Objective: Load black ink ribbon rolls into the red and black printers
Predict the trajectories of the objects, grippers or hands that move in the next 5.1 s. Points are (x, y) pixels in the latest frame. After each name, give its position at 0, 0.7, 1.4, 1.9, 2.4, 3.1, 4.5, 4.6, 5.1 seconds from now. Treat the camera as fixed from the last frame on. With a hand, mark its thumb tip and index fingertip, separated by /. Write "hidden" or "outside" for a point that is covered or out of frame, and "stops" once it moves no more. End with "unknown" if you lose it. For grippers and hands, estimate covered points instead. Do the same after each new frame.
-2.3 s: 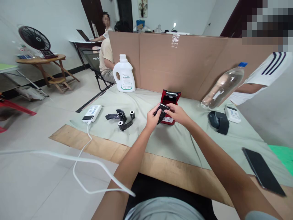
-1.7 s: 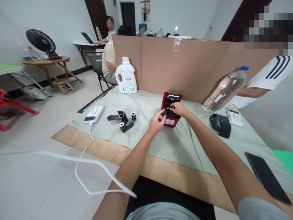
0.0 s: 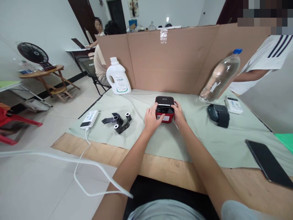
red printer with black lid: (164, 110) (165, 110) (164, 109) (164, 108) (163, 109) (163, 109) (122, 98) stops
left hand: (163, 114)/(159, 105) (159, 111)/(158, 104) (158, 112)/(157, 104) (158, 113)/(156, 105) (156, 105)/(154, 101) (155, 105)/(158, 108) (112, 94)/(114, 96) (111, 93)/(109, 91) (160, 129)/(164, 122)
right hand: (171, 106)/(173, 100) (171, 106)/(171, 100) (171, 107)/(173, 101) (171, 106)/(173, 102) (172, 106)/(172, 102) (172, 106)/(170, 103) (133, 105)/(136, 96) (146, 104)/(149, 96) (207, 111)/(220, 106)

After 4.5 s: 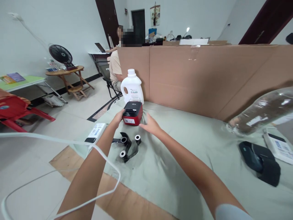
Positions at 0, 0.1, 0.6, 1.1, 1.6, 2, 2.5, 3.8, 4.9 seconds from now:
small black printer: (259, 161) (259, 161) (253, 157) (193, 144) (177, 144) (179, 143) stops
left hand: (124, 109)/(125, 110) (122, 110)/(121, 106) (175, 166)/(180, 155) (174, 171)/(178, 157) (172, 169)/(175, 162) (165, 142)/(167, 143) (172, 134)/(170, 135) (172, 135)/(171, 134) (171, 134)/(173, 129)
right hand: (144, 127)/(149, 115) (161, 129)/(165, 117) (238, 150)/(259, 146) (184, 137)/(196, 131) (169, 135)/(181, 129) (189, 136)/(185, 133) (188, 138)/(185, 134) (187, 140)/(185, 134) (186, 140)/(185, 134)

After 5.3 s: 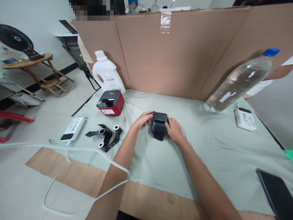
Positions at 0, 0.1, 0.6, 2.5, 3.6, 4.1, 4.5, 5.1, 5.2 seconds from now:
black ink ribbon roll: (117, 130) (117, 130) (117, 130) (117, 130) (122, 123) (155, 119) (151, 125) (160, 114) (160, 115)
black ink ribbon roll: hidden hidden (159, 119) (122, 110) (123, 115) stops
left hand: (154, 116)/(156, 112) (155, 115)/(156, 113) (155, 112)/(154, 116) (151, 127)/(153, 123) (145, 123)/(148, 122) (143, 125)/(145, 116) (152, 130)/(151, 121) (156, 128)/(150, 116) (156, 129)/(150, 117)
right hand: (166, 123)/(166, 117) (166, 123)/(166, 117) (166, 123)/(165, 118) (117, 109)/(126, 108) (125, 125)/(125, 119) (157, 121)/(155, 115) unknown

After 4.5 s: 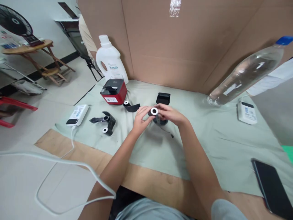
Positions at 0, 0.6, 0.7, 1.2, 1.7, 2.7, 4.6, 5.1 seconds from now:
small black printer: (162, 112) (161, 112) (161, 111) (161, 111) (162, 111) (160, 115) (226, 121) (226, 121)
black ink ribbon roll: (154, 112) (164, 102) (164, 104) (161, 107) (161, 108) hidden hidden hidden
black ink ribbon roll: (127, 105) (127, 105) (127, 105) (127, 105) (127, 105) (127, 105) (116, 111) (115, 116)
left hand: (155, 117)/(155, 109) (159, 117)/(153, 106) (159, 117)/(153, 107) (160, 119)/(154, 109) (161, 122)/(158, 112) (160, 127)/(164, 127) unknown

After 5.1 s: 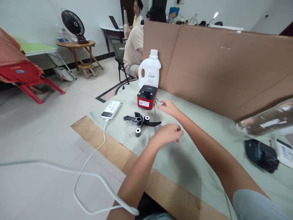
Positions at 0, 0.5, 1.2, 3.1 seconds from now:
red printer with black lid: (147, 97) (148, 96) (200, 129) (201, 131)
left hand: (173, 125)/(175, 129) (141, 93)/(143, 94) (190, 129)/(188, 123) (194, 130)/(183, 128)
right hand: (155, 108)/(158, 102) (144, 105)/(151, 95) (194, 141)/(209, 128) unknown

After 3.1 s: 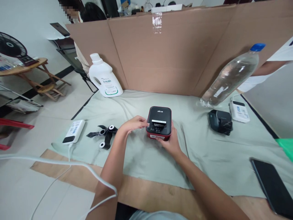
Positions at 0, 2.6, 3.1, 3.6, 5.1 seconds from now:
black ink ribbon roll: hidden (105, 108) (105, 122) stops
black ink ribbon roll: (103, 145) (103, 145) (103, 145) (103, 145) (158, 124)
left hand: (151, 125)/(142, 126) (110, 111)/(105, 106) (108, 124)/(107, 121) (98, 136)/(101, 131) (158, 125)/(163, 121)

